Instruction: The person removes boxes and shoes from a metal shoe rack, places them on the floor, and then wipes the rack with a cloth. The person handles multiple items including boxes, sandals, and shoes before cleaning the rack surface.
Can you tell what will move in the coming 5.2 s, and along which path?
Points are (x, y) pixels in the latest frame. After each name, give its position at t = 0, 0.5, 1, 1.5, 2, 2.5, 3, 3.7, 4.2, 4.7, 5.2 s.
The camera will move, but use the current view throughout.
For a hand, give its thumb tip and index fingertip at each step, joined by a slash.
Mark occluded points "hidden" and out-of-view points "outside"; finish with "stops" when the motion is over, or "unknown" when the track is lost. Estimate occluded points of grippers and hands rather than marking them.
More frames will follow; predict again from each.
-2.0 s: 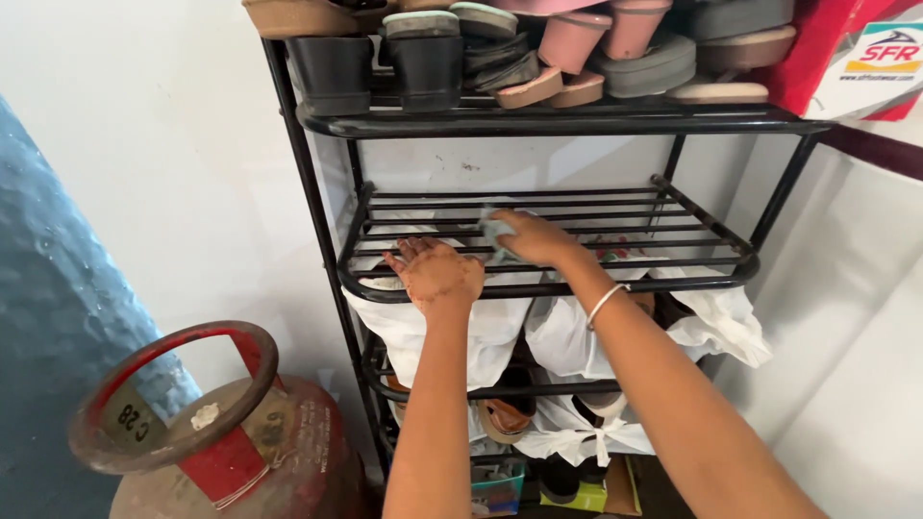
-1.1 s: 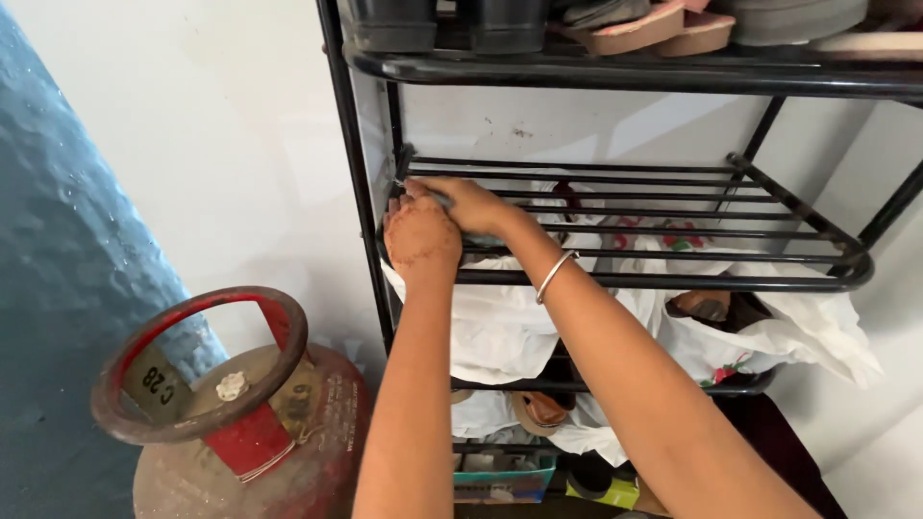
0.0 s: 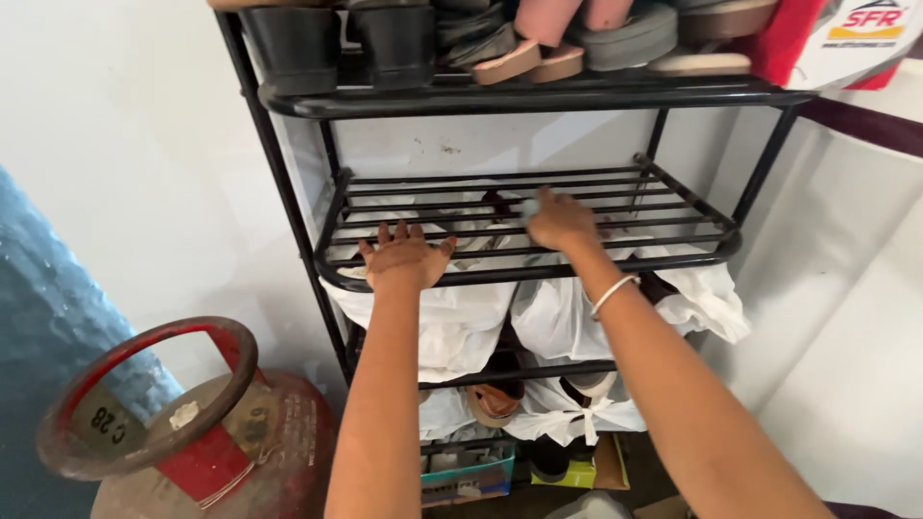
gray-blue cloth: (531, 211) (376, 207) (408, 203) (382, 218) (480, 217) (403, 205) (534, 212) (524, 210) (578, 204) (500, 205) (588, 206)
left hand: (451, 240)/(412, 224) (394, 212)/(357, 218) (395, 216)/(382, 212) (407, 246)/(382, 223) (422, 239)/(401, 234) (419, 238)/(397, 205) (488, 246)/(459, 221) (508, 245)/(487, 223) (513, 242)/(490, 228) (512, 245)/(486, 225) (510, 243)/(488, 218)
right hand: (535, 218)/(544, 187) (390, 196)/(378, 193) (411, 208)/(421, 202) (393, 226)/(386, 211) (487, 220)/(487, 191) (418, 231)/(413, 204) (534, 223)/(544, 192) (514, 226)/(520, 197) (566, 219)/(579, 187) (494, 225)/(502, 198) (574, 215)/(589, 187)

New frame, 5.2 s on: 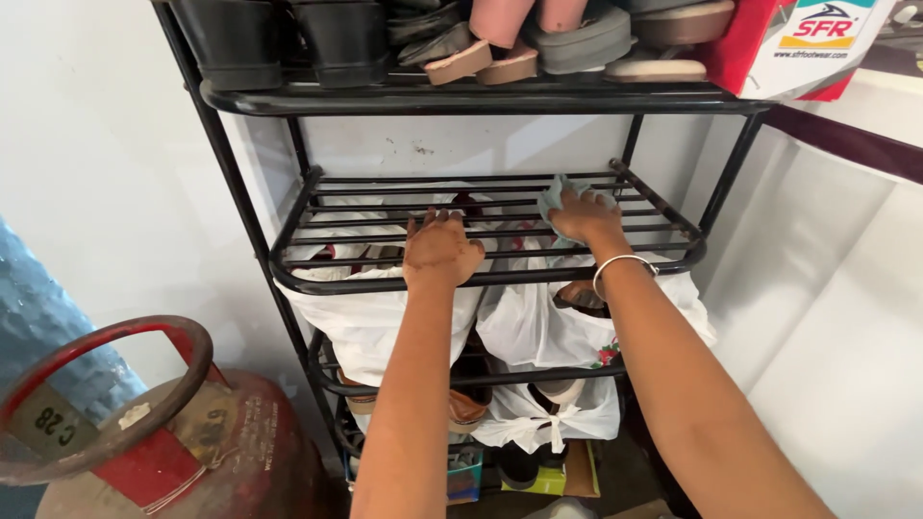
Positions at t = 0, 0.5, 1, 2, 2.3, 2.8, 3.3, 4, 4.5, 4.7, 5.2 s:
gray-blue cloth: (561, 206) (451, 197) (559, 200) (563, 204) (451, 198) (537, 200) (448, 193) (445, 189) (502, 187) (511, 181) (514, 172)
left hand: (475, 243)/(455, 217) (470, 240)/(449, 211) (462, 239)/(445, 214) (474, 244)/(458, 222) (464, 235)/(454, 222) (464, 235)/(443, 221) (463, 236)/(446, 225) (452, 235)/(447, 234) (464, 236)/(453, 229) (465, 234)/(452, 217) (461, 224)/(443, 199)
right hand: (546, 215)/(563, 186) (454, 224)/(451, 197) (552, 220)/(562, 190) (566, 218)/(565, 196) (462, 233)/(449, 212) (538, 220)/(537, 190) (455, 222)/(454, 211) (459, 231)/(457, 211) (513, 179)/(521, 168) (513, 180)/(528, 168) (509, 181)/(515, 166)

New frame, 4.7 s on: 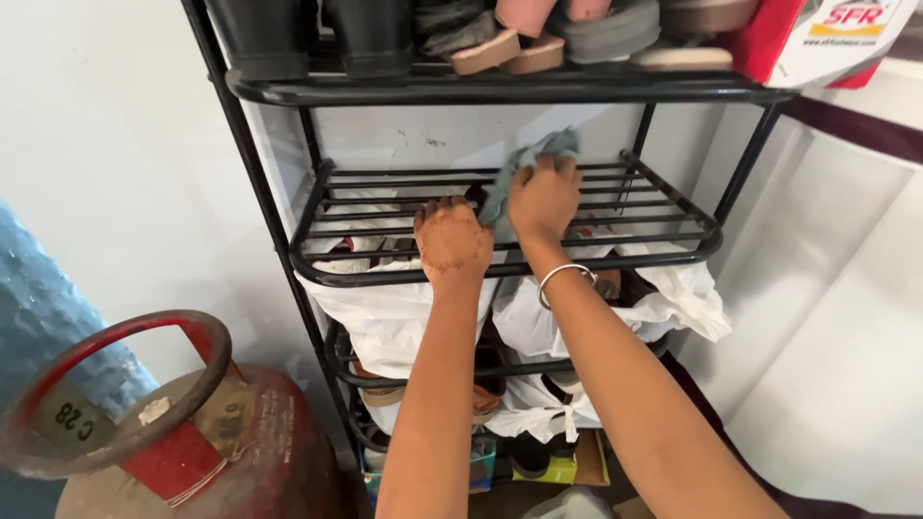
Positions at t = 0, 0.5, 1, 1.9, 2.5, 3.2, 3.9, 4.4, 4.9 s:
gray-blue cloth: (519, 172) (521, 164) (471, 181) (545, 196) (558, 209) (538, 206) (517, 209) (549, 205) (562, 211)
left hand: (475, 224)/(462, 208) (470, 215)/(451, 190) (459, 215)/(438, 197) (461, 218)/(441, 201) (463, 217)/(444, 201) (472, 217)/(456, 195) (467, 221)/(455, 198) stops
right hand: (522, 170)/(537, 158) (517, 172)/(522, 158) (465, 202)/(446, 180) (494, 195)/(516, 174) (496, 199)/(514, 181) (492, 199)/(492, 188) (473, 204)/(464, 190) (499, 199)/(495, 189) (524, 198)/(536, 187)

